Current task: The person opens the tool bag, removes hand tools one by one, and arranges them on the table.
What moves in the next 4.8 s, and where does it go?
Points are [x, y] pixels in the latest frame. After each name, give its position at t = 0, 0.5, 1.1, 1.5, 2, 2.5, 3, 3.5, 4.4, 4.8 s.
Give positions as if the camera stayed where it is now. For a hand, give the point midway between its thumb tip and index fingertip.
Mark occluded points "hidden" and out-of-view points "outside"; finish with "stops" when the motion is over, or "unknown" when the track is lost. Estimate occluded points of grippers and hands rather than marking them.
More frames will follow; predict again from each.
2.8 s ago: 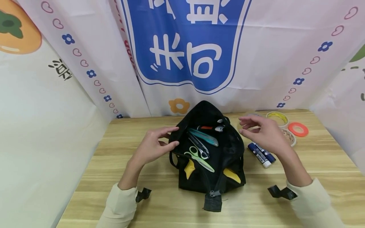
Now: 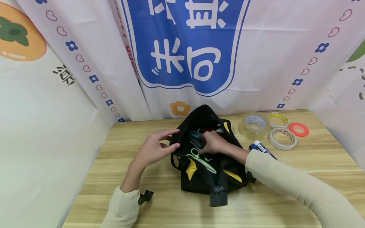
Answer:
silver and black utility knife: [199, 146] [203, 143] [235, 138] [260, 141] [280, 152] [287, 162] [289, 167] [289, 168] [283, 160] [283, 160]
right hand: [194, 146] [197, 143] [229, 138] [253, 141] [272, 151] [280, 160] [282, 164] [281, 166] [238, 134] [216, 130]

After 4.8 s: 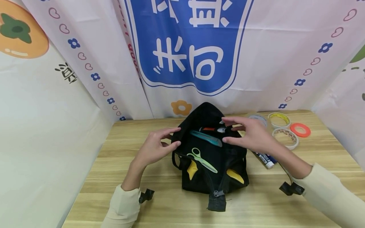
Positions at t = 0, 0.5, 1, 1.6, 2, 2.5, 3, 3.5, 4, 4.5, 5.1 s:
light green scissors: [201, 161] [201, 161] [201, 161] [201, 161] [202, 161] [201, 158] [203, 153] [210, 141] [237, 133] [261, 134] [289, 137]
right hand: [218, 129] [200, 132] [191, 139] [190, 149] [191, 153] [191, 154] [192, 148] [200, 133] [228, 124] [253, 125] [281, 126]

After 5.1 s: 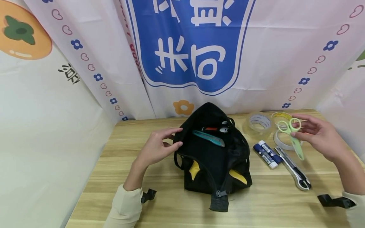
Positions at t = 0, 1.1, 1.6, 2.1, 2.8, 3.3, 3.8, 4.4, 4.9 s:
light green scissors: [293, 137] hidden hidden [324, 150] stops

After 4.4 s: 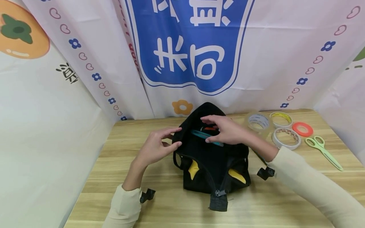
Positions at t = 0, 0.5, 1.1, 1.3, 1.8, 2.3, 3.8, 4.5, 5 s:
teal utility knife: [206, 137] [206, 137] [200, 136] [199, 140] [202, 147] [206, 143] [270, 141] [297, 153] [305, 165]
right hand: [198, 129] [194, 134] [194, 138] [195, 140] [195, 146] [195, 140] [260, 137] [285, 146] [293, 157]

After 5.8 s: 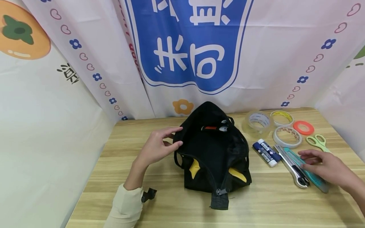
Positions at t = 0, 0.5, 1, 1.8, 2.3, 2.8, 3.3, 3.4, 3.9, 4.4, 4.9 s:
orange and black utility knife: [213, 128] [213, 128] [213, 128] [213, 128] [213, 128] hidden hidden hidden hidden [205, 135] [206, 142]
right hand: [294, 158] [270, 147] [241, 139] [209, 137] [198, 138] [195, 138] [194, 137] [194, 137] [194, 138] [196, 138] [197, 141]

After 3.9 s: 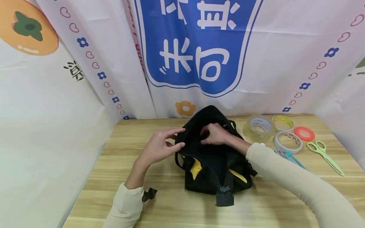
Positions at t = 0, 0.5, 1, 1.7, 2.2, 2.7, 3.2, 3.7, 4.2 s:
orange and black utility knife: hidden [208, 136] [208, 143] [206, 141] [211, 137] [231, 136] [263, 139] [296, 149] [312, 160]
right hand: [196, 139] [198, 140] [199, 142] [194, 142] [198, 135] [217, 135] [249, 137] [279, 143] [297, 152]

